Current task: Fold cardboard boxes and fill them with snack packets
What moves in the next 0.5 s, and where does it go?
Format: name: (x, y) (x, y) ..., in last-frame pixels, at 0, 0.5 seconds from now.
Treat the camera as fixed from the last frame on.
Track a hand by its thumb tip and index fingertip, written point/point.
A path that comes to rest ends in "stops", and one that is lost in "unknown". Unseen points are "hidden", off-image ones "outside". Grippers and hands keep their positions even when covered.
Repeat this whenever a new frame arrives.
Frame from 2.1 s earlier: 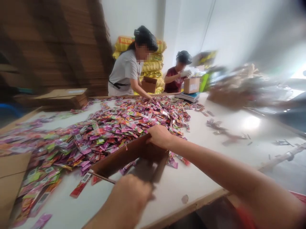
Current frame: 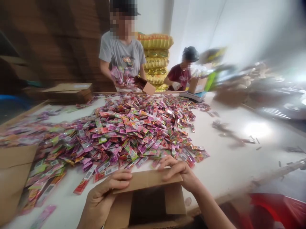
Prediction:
left hand: (122, 183)/(127, 178) (119, 228)/(130, 181)
right hand: (167, 178)/(164, 173) (181, 221)/(172, 177)

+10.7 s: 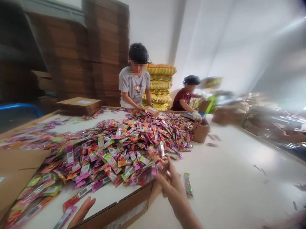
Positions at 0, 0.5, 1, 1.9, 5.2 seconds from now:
small brown cardboard box: hidden (121, 212) (109, 213) (127, 193) (145, 202)

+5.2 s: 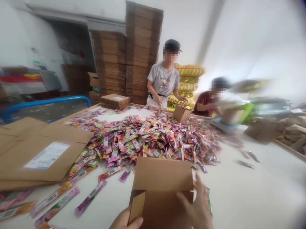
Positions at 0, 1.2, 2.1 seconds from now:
small brown cardboard box: (163, 194) (179, 195) (166, 209)
left hand: (145, 211)/(148, 204) (162, 202)/(163, 213) (173, 186)/(169, 185)
right hand: (181, 182)/(193, 168) (186, 217)/(181, 212) (178, 199)/(172, 203)

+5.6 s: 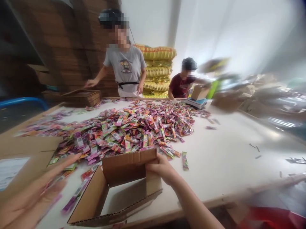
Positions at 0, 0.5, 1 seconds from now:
small brown cardboard box: (122, 188) (122, 194) (124, 190)
right hand: (147, 168)/(146, 157) (148, 169)/(147, 172) (144, 189)/(145, 170)

